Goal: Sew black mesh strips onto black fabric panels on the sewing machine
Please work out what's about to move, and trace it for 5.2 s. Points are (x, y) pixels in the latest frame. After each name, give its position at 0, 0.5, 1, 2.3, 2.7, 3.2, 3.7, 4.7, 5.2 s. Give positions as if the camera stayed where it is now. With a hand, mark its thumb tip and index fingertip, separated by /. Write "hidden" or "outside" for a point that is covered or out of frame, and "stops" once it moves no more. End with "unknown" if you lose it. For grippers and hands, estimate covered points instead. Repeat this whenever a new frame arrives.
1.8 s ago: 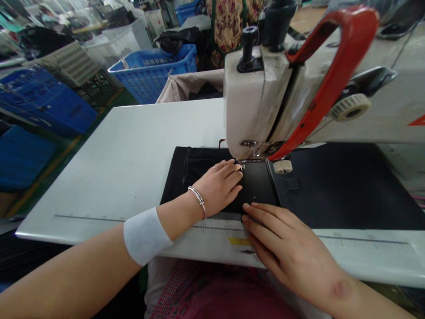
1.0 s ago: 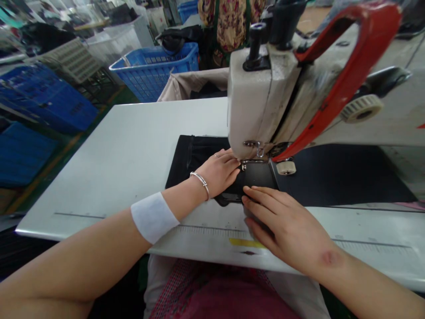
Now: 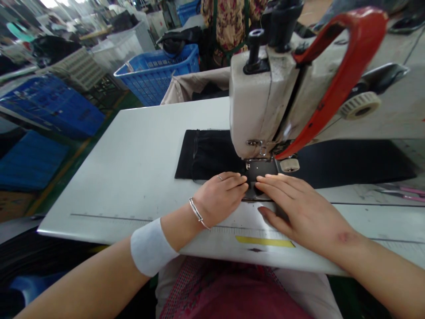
black fabric panel with mesh: (279, 164) (280, 157) (293, 155) (213, 154) (215, 153) (216, 158) (217, 159) (215, 146) (215, 138)
left hand: (246, 194)/(252, 188) (245, 188)/(251, 177) (245, 185)/(250, 176) (239, 198)/(250, 183) (244, 210)/(252, 184) (246, 227)/(251, 224) (247, 231)/(248, 229) (244, 209)/(251, 193) (244, 192)/(249, 177)
right hand: (265, 208)/(257, 186) (260, 201)/(256, 177) (257, 198)/(255, 176) (261, 209)/(248, 199) (259, 207)/(247, 194) (261, 216)/(250, 205) (270, 246)/(253, 233) (267, 234)/(248, 218) (260, 216)/(247, 200)

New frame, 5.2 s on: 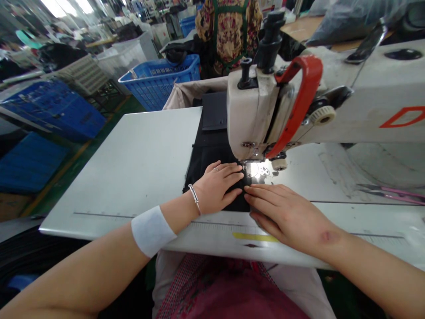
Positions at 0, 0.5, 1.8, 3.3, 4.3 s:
black fabric panel with mesh: (214, 142) (212, 134) (213, 135) (213, 134) (212, 130)
left hand: (240, 191)/(246, 178) (238, 183)/(244, 179) (240, 181)/(247, 180) (235, 174)/(245, 175) (233, 170)/(243, 171)
right hand: (256, 214)/(243, 199) (253, 200)/(245, 187) (253, 191)/(248, 180) (253, 186)/(250, 170) (252, 184)/(249, 167)

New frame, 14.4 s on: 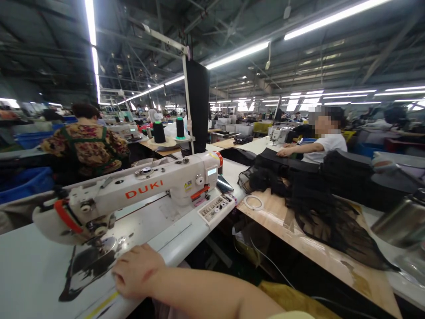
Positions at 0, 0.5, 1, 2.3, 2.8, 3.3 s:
right hand: (111, 281)/(118, 273) (115, 281)/(115, 276) outside (95, 296)/(98, 284) (115, 271)/(97, 275) (127, 265)/(86, 289)

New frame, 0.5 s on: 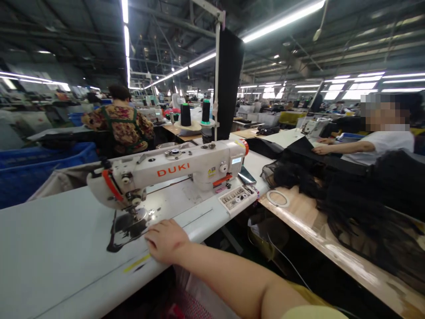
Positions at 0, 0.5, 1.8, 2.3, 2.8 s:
right hand: (145, 247)/(144, 243) outside/(61, 315) (132, 257)/(133, 248) (146, 240)/(133, 241) (153, 236)/(123, 249)

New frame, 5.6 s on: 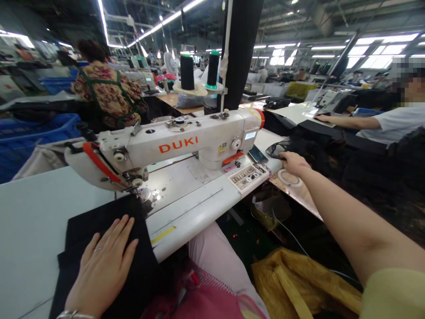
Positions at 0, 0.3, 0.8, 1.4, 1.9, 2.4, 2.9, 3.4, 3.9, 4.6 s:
long black fabric panel: (123, 266) (122, 265) (121, 267) (61, 288) (61, 288) (61, 288) (61, 288) (61, 288) (61, 288) (120, 275)
black mesh strip: (282, 151) (282, 154) (283, 155) (183, 234) (162, 243) (163, 243) (154, 239) (139, 250) outside (123, 252)
left hand: (136, 245)/(134, 219) (136, 244)/(134, 219) (136, 244)/(134, 220) (132, 271)/(146, 236) (117, 276)/(120, 272) (110, 280)/(115, 287) (109, 287)/(97, 288) outside (114, 268)/(121, 259) (129, 211)/(123, 213)
right hand: (280, 161)/(280, 156) (275, 160)/(277, 157) (280, 153)/(283, 152) (190, 205)/(196, 203) (181, 205)/(190, 205) (182, 198)/(191, 198) (177, 196)/(183, 191) (173, 203)/(172, 195) (128, 258)/(125, 253) (151, 221)/(139, 219)

